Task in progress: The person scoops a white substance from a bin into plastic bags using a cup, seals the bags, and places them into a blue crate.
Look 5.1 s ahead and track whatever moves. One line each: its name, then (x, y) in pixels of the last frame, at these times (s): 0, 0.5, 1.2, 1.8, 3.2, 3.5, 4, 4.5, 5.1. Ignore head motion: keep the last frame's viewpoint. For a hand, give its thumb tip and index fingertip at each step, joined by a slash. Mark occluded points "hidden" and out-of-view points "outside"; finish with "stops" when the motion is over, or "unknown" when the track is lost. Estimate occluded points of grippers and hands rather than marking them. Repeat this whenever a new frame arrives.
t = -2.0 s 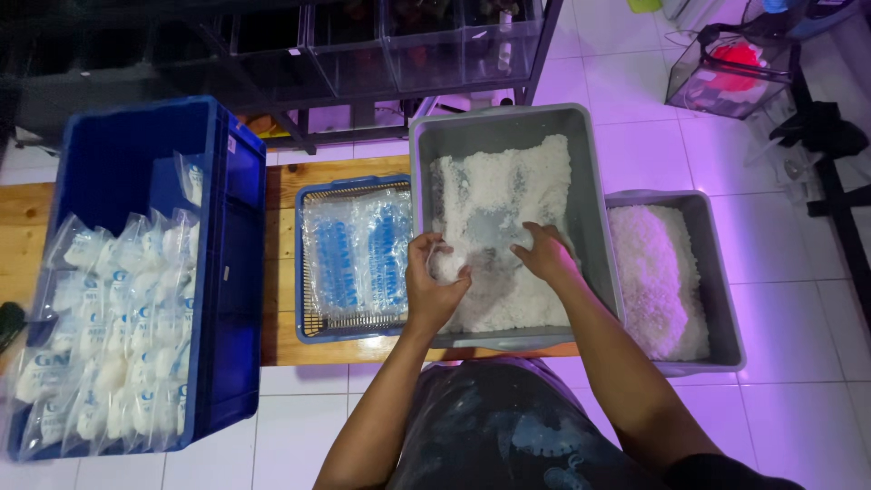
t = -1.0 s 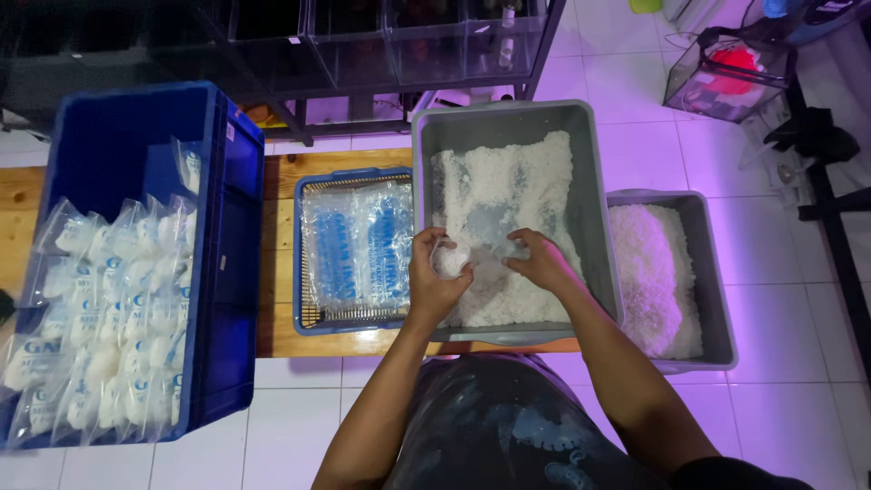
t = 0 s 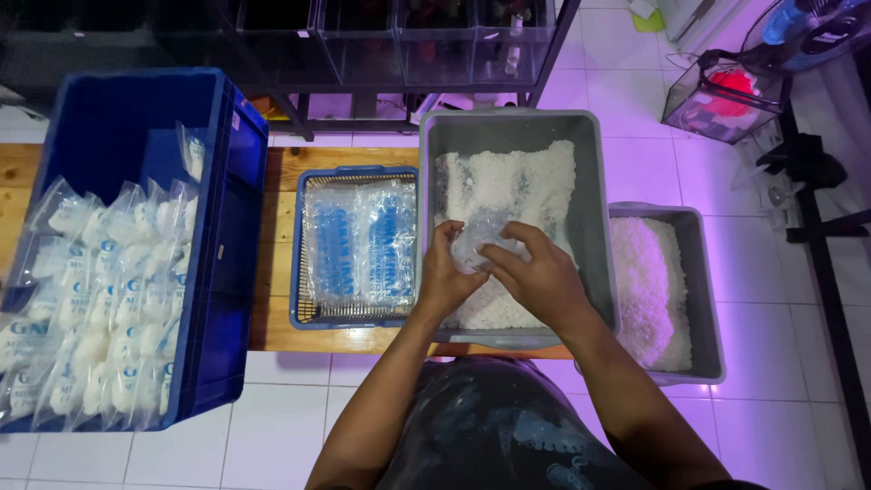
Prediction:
clear plastic cup: (490, 238) (514, 229) (497, 214) stops
clear zip bag with blue print: (467, 256) (460, 261) (500, 256) (487, 268) (490, 268) (489, 270) (492, 272) (490, 273) (465, 272)
left hand: (488, 272)/(461, 224) (476, 272)/(451, 231) (494, 233)/(478, 193) (466, 242)/(465, 244) (487, 252)/(480, 250) (484, 251)/(480, 253) (491, 255)/(487, 255) (489, 264)/(486, 263) (489, 298)/(471, 253)
right hand: (497, 265)/(486, 247) (516, 242)/(531, 210) (486, 281)/(488, 261) (488, 266)/(494, 252) (503, 245)/(500, 240) (496, 253)/(497, 245) (495, 256)/(495, 251) (501, 252)/(499, 255) (480, 246)/(479, 249)

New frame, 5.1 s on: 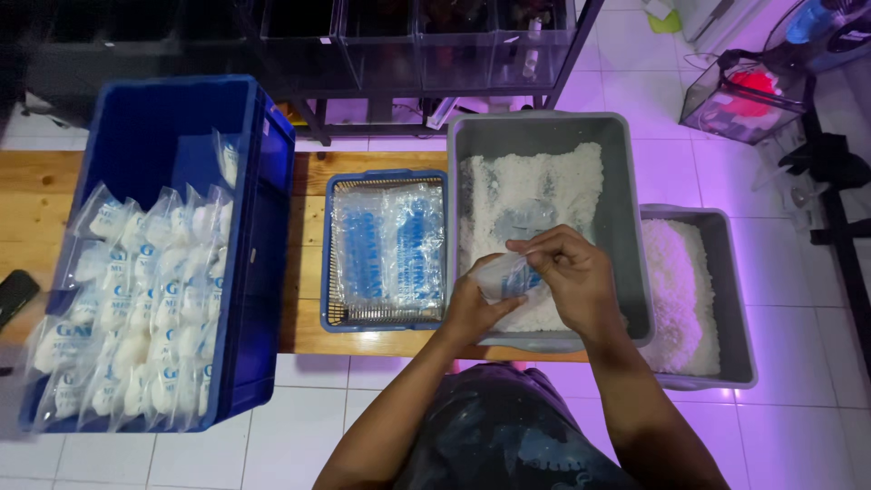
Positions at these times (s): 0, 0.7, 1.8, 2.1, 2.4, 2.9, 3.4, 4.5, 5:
clear zip bag with blue print: (505, 278) (424, 268) (268, 228) (194, 203) (131, 176) (120, 143) (123, 143) (206, 173) (196, 175)
left hand: (526, 304)/(507, 258) (441, 314)/(420, 283) (266, 261)/(247, 242) (176, 239)/(154, 214) (130, 208)/(96, 186) (140, 165)/(106, 147) (162, 161)/(133, 153) (200, 176)/(197, 178) (198, 179)/(201, 184)
right hand: (525, 252)/(523, 255) (416, 288)/(422, 265) (300, 238)/(294, 215) (237, 216)/(235, 195) (171, 189)/(174, 169) (145, 149)/(138, 133) (121, 137)/(114, 132) (177, 158)/(214, 168) (155, 182)/(206, 185)

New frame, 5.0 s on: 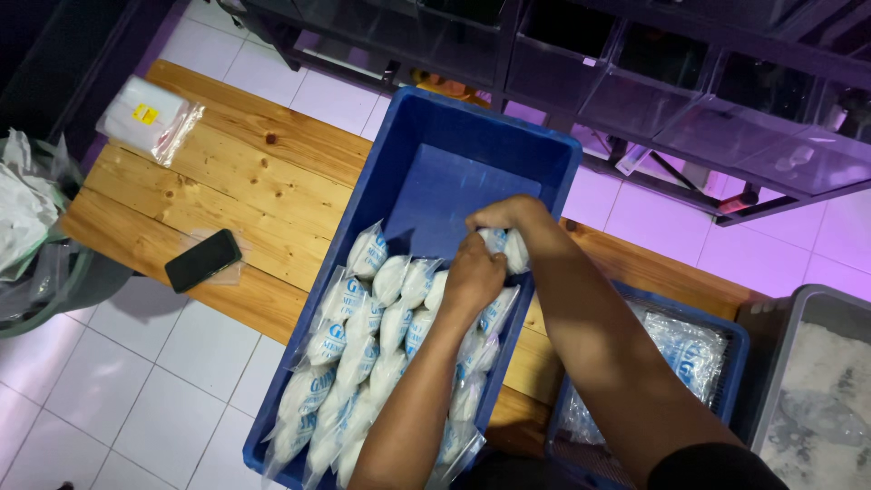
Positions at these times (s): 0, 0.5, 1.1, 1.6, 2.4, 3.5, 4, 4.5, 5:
clear zip bag with blue print: (685, 362) (685, 362) (685, 362) (685, 362) (685, 362) (678, 383) (667, 368) (688, 371) (746, 396)
left hand: (496, 250)/(482, 244) (500, 259)/(482, 247) (504, 270)/(482, 253) (524, 293)/(524, 296) (766, 440)/(765, 449) (721, 419)/(723, 401) (691, 407)/(672, 373) (741, 433)/(735, 435) (863, 488)/(853, 472)
right hand: (457, 243)/(480, 240) (450, 240)/(478, 242) (455, 220)/(482, 222) (529, 275)/(529, 259) (770, 444)/(763, 422) (801, 480)/(793, 456) (763, 461)/(762, 447) (772, 440)/(763, 407) outside/(854, 458)

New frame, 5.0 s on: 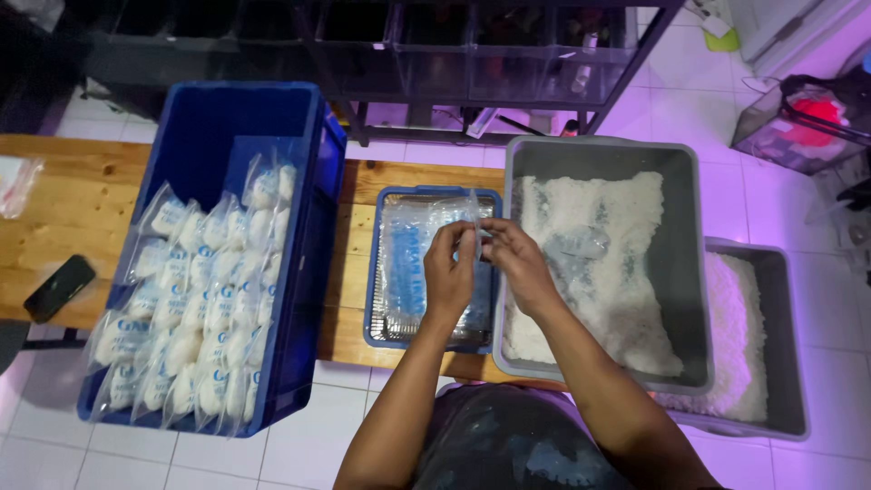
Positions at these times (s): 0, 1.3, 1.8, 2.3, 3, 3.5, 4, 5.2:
clear plastic cup: (578, 242) (578, 242) (578, 242) (578, 242) (555, 249) (544, 279) (597, 263) (626, 240)
clear zip bag with blue print: (472, 234) (592, 274) (584, 280) (562, 286) (522, 287) (515, 281) (545, 271) (563, 262)
left hand: (468, 233)/(471, 229) (609, 274)/(598, 282) (607, 288)/(599, 296) (583, 313)/(584, 258) (572, 297)/(541, 253) (569, 288)/(538, 246) (595, 283)/(562, 239) (608, 270)/(578, 227)
right hand: (483, 247)/(480, 223) (624, 284)/(628, 283) (603, 298)/(602, 278) (576, 301)/(574, 285) (560, 252)/(556, 223) (557, 294)/(540, 267) (622, 270)/(618, 240) (625, 265)/(641, 220)

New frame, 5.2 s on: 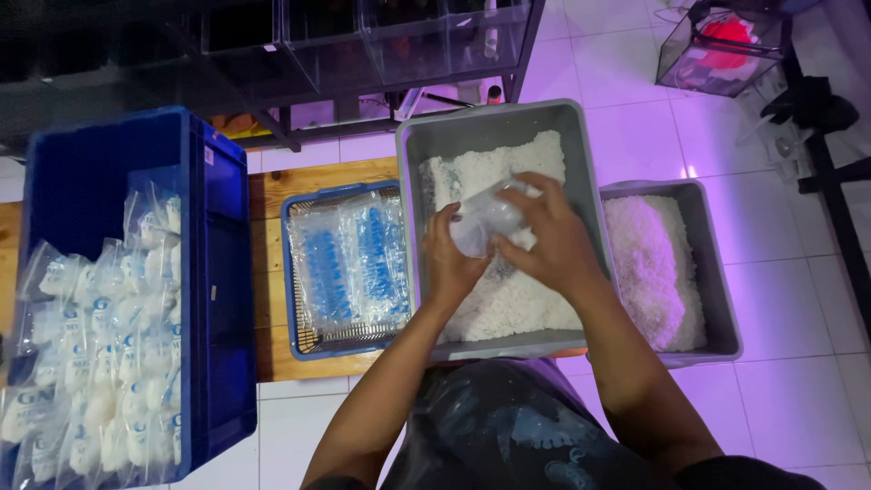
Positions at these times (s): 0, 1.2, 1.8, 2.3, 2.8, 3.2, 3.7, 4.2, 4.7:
clear plastic cup: (497, 211) (499, 234) (489, 210) (505, 187) (497, 245) (503, 253) (520, 205) (484, 224) (502, 193)
clear zip bag with blue print: (468, 238) (443, 246) (466, 234) (451, 234) (445, 243) (452, 244) (468, 243) (465, 240) (449, 242)
left hand: (495, 242)/(457, 205) (472, 254)/(435, 215) (489, 244)/(455, 198) (478, 240)/(440, 203) (477, 250)/(438, 210) (482, 253)/(445, 211) (497, 252)/(461, 211) (494, 248)/(454, 207) (477, 247)/(438, 208)
right hand: (496, 237)/(499, 190) (508, 237)/(503, 206) (483, 229)/(486, 181) (503, 202)/(510, 160) (514, 257)/(499, 229) (508, 273)/(498, 244) (523, 212)/(528, 171) (484, 248)/(467, 205) (503, 208)/(504, 168)

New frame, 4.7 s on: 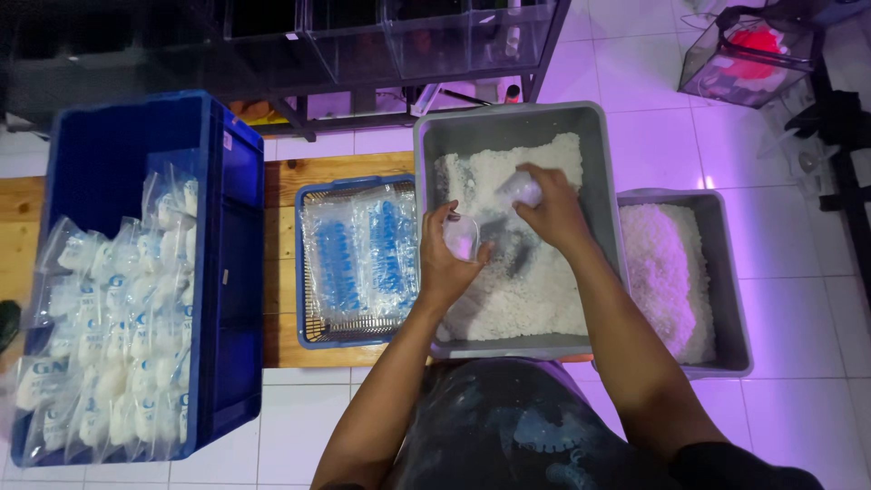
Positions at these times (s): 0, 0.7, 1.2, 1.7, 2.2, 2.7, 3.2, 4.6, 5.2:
clear plastic cup: (517, 192) (494, 264) (526, 197) (496, 217) (507, 197) (486, 264) (521, 227) (505, 216) (494, 267)
right hand: (517, 207)/(521, 167) (497, 278)/(486, 249) (521, 206)/(528, 162) (498, 238)/(480, 203) (506, 209)/(512, 173) (488, 281)/(478, 253) (522, 228)/(524, 196) (510, 230)/(514, 193) (492, 280)/(482, 254)

